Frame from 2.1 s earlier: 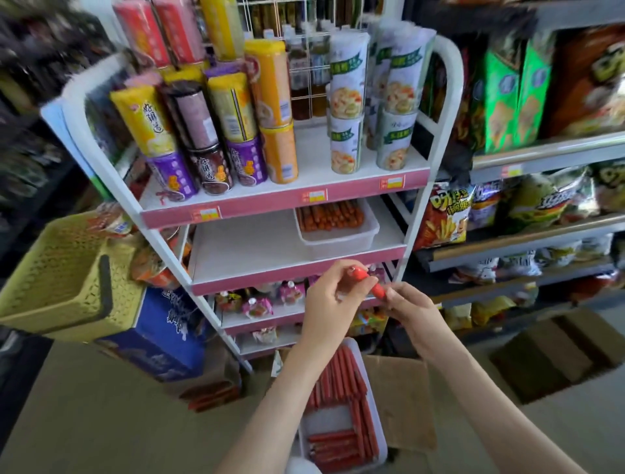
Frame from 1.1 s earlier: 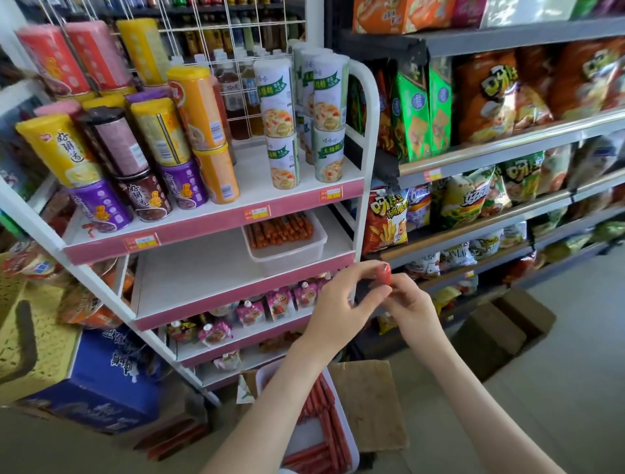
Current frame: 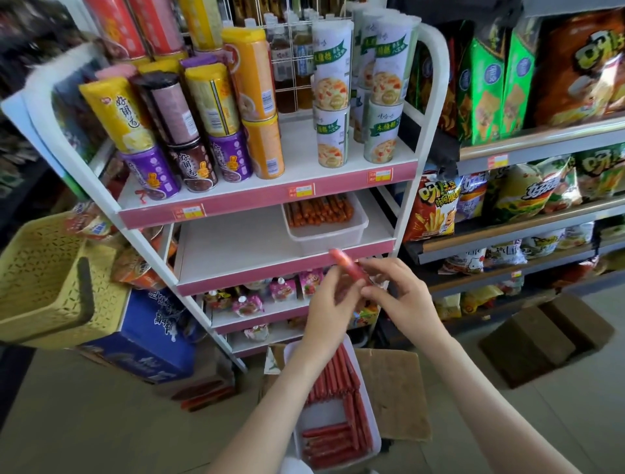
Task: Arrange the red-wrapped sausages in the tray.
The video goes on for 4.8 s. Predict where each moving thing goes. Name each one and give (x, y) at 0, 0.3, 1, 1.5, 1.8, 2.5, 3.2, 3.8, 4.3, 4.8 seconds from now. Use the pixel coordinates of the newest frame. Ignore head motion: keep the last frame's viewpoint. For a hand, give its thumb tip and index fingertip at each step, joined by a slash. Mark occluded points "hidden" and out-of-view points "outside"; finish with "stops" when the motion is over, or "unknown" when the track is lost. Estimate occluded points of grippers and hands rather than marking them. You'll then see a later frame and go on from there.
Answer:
red-wrapped sausage: (352, 267) (340, 272) (289, 369) (296, 370) (295, 367) hidden hidden hidden hidden hidden
red-wrapped sausage: hidden hidden hidden (326, 430) (338, 383) (357, 265) (319, 249) (326, 276) (316, 279) (294, 347)
left hand: (359, 277)/(363, 266) (331, 268)/(343, 267) (291, 367)/(286, 371) (299, 379)/(293, 365) (320, 379)/(322, 379) (317, 267)/(322, 275) (334, 247)/(319, 240) (309, 283)/(313, 268) (305, 286)/(314, 274) (296, 347)/(292, 349)
right hand: (362, 292)/(359, 260) (351, 293)/(349, 263) (348, 402)/(337, 385) (325, 427)/(320, 420) (336, 387)/(339, 354) (395, 259)/(386, 258) (327, 272)/(322, 260) (328, 284)/(318, 269) (313, 290)/(309, 272) (343, 342)/(337, 321)

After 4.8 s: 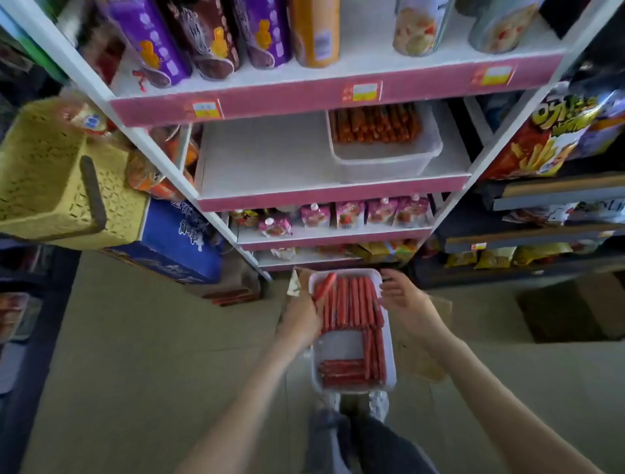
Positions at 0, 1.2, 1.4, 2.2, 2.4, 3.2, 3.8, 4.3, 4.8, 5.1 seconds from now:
red-wrapped sausage: hidden (360, 334) (367, 304) (412, 241) (415, 244) (405, 260) (375, 267) (346, 284) (320, 298) (324, 299)
left hand: (325, 293)/(320, 293) (351, 304)/(360, 312) (365, 294)/(370, 289) (420, 254)/(430, 214) (418, 255)/(416, 228) (431, 276)/(418, 255) (369, 282)/(378, 253) (342, 318)/(346, 316) (321, 313)/(315, 328) (327, 319)/(314, 313)
right hand: (380, 298)/(377, 273) (364, 342)/(357, 332) (371, 321)/(367, 305) (410, 240)/(414, 227) (438, 239)/(448, 227) (399, 269)/(393, 259) (382, 264)/(364, 252) (346, 289)/(341, 290) (346, 366)/(344, 351) (345, 377)/(345, 365)

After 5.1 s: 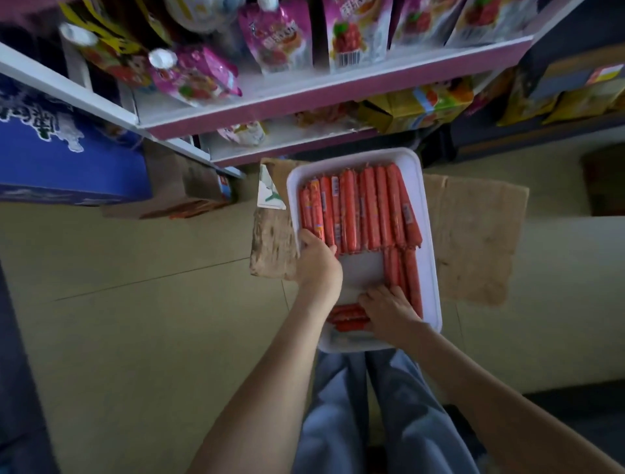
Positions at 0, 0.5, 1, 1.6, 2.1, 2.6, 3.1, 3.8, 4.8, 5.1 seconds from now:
red-wrapped sausage: (316, 212) (316, 228) hidden hidden hidden hidden hidden hidden hidden hidden
red-wrapped sausage: (359, 308) (362, 282) (536, 162) hidden hidden hidden hidden (389, 195) (324, 215) (324, 215)
red-wrapped sausage: hidden hidden hidden hidden hidden hidden hidden hidden (362, 277) (396, 285)
left hand: (326, 242)/(303, 233) (356, 286)/(355, 275) unknown
right hand: (360, 315)/(358, 295) (373, 296)/(361, 278) unknown

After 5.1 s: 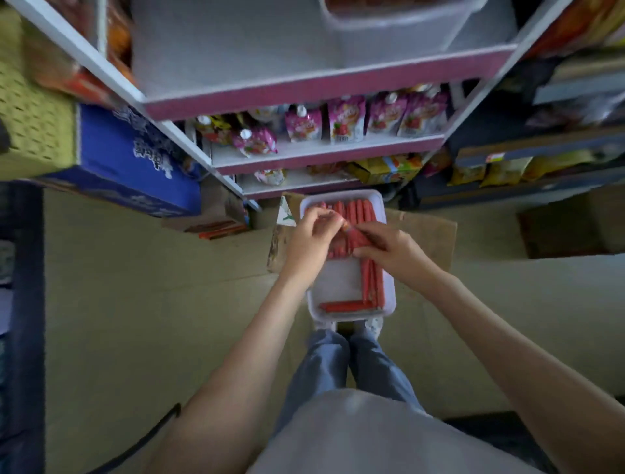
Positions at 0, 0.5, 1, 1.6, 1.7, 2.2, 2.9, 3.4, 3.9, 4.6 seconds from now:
red-wrapped sausage: (353, 235) (414, 168) (432, 120) (388, 141) (396, 141) (466, 116) (401, 144) (340, 137) outside outside
left hand: (339, 214)/(339, 218) (407, 190)/(406, 140) (419, 155)/(451, 116) (405, 139)/(412, 114) (412, 144)/(415, 113) (395, 161)/(402, 152) (347, 168)/(356, 166) (278, 153)/(302, 161) outside outside
right hand: (354, 251)/(350, 228) (393, 181)/(405, 159) (409, 130)/(432, 90) (384, 182)/(396, 148) (378, 180)/(390, 148) (460, 122)/(445, 96) (410, 122)/(389, 130) (346, 114)/(336, 124) outside outside

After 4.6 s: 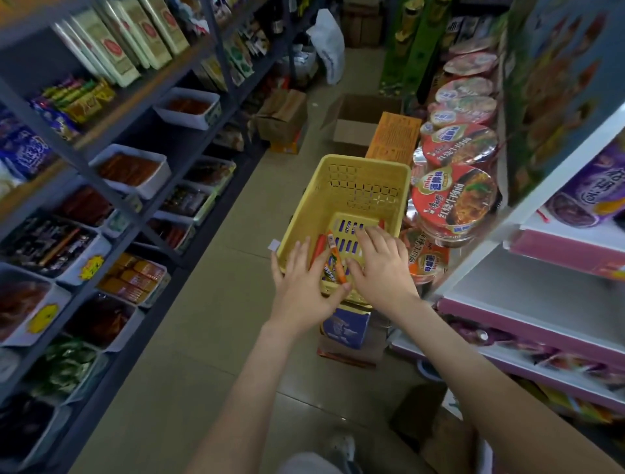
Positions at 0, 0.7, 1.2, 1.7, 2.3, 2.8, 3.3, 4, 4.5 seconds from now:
red-wrapped sausage: (420, 295) (368, 259) hidden hidden hidden hidden hidden hidden hidden
left hand: (349, 282)/(330, 243) (424, 361)/(418, 317) outside outside outside outside outside outside outside
right hand: (350, 256)/(359, 226) (436, 347)/(441, 308) outside outside outside outside outside outside outside

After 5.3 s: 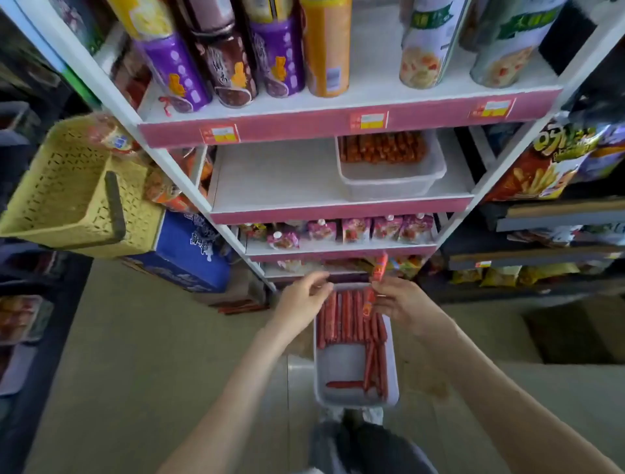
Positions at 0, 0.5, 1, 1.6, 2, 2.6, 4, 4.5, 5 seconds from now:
red-wrapped sausage: (374, 284) (369, 315) (367, 314) hidden hidden hidden hidden hidden hidden
red-wrapped sausage: (349, 384) (354, 382) (346, 375) (358, 292) (375, 263) (339, 241) hidden (340, 314) (341, 319)
left hand: (332, 284)/(331, 273) (334, 381)/(340, 373) (348, 375)/(345, 371) (331, 293)/(334, 301) (369, 271)/(388, 247) (323, 212)/(314, 196) (332, 332)/(325, 336) (352, 341)/(351, 320) (338, 356)/(334, 324)
right hand: (371, 286)/(368, 287) (373, 330)/(372, 318) (367, 344)/(364, 324) (368, 297)/(370, 286) (357, 269)/(359, 253) (358, 273)/(359, 235) (387, 359)/(389, 332) (378, 406)/(372, 379) (379, 371)/(372, 345)

